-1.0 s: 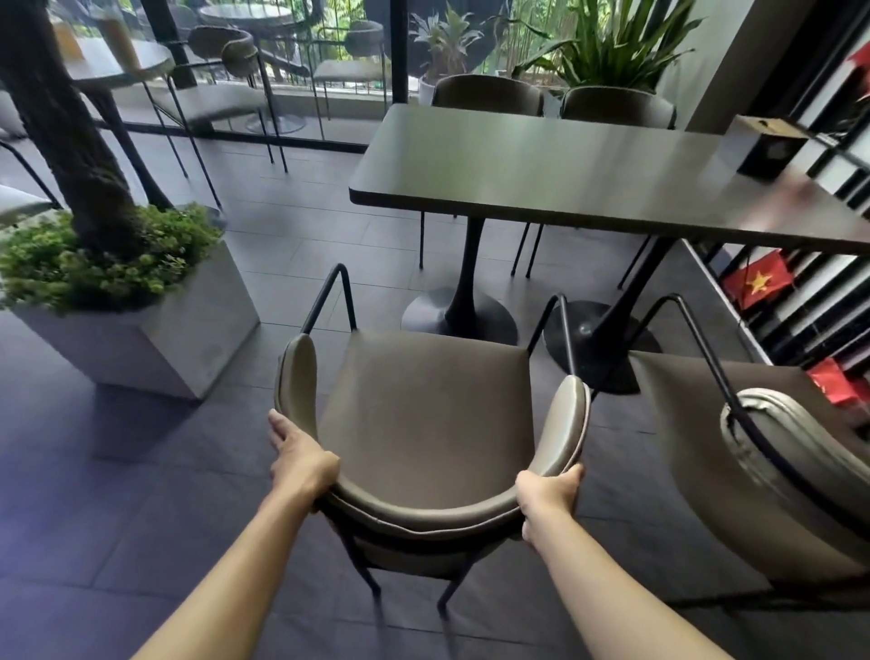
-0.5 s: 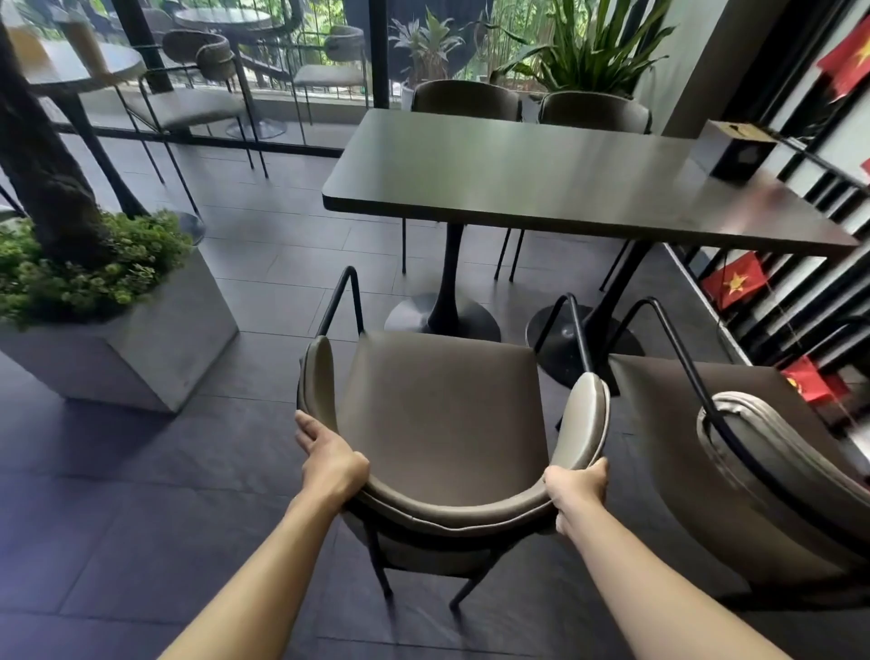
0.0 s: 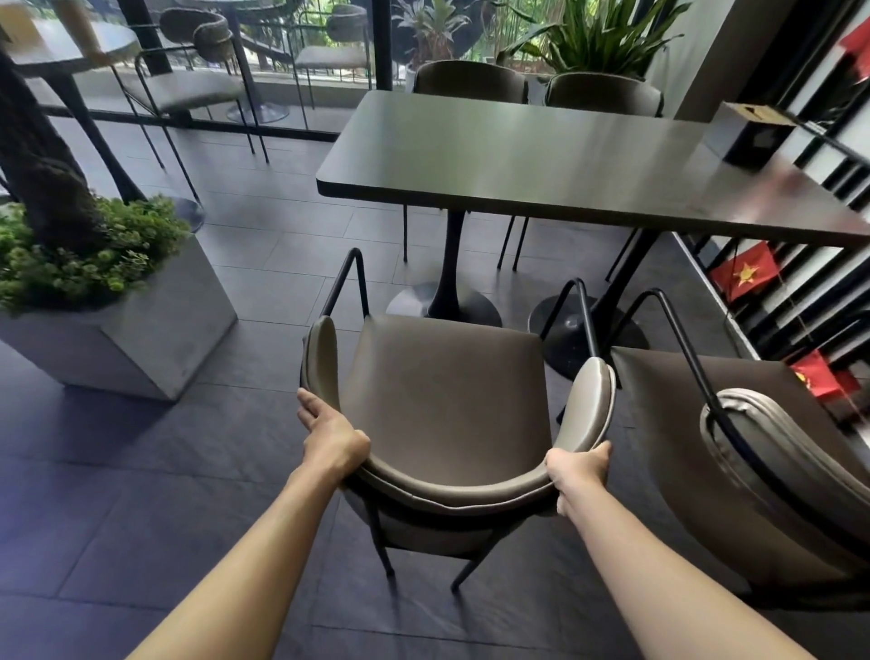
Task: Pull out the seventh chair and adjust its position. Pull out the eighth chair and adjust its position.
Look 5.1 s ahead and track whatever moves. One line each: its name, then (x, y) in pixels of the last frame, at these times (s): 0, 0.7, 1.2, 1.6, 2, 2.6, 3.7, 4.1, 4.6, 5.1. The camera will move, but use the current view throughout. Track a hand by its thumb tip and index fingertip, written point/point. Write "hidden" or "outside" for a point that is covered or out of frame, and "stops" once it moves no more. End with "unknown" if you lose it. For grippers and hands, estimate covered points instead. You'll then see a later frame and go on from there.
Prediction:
taupe padded armchair: (741, 456) (741, 456) (741, 456) (741, 456) (741, 456) (741, 456) (731, 461) (715, 446) (736, 440) (778, 440)
left hand: (351, 440)/(297, 388) (356, 439)/(300, 390) (362, 439)/(306, 390) (368, 431)/(310, 382) (464, 350)/(411, 296) outside/(791, 288) (829, 479)/(775, 402) (769, 460)/(721, 388) (751, 455)/(707, 385) (753, 454)/(708, 386)
right hand: (550, 462)/(605, 437) (561, 460)/(609, 439) (565, 460)/(618, 435) (563, 431)/(629, 397) (603, 381)/(630, 342) outside outside outside outside outside

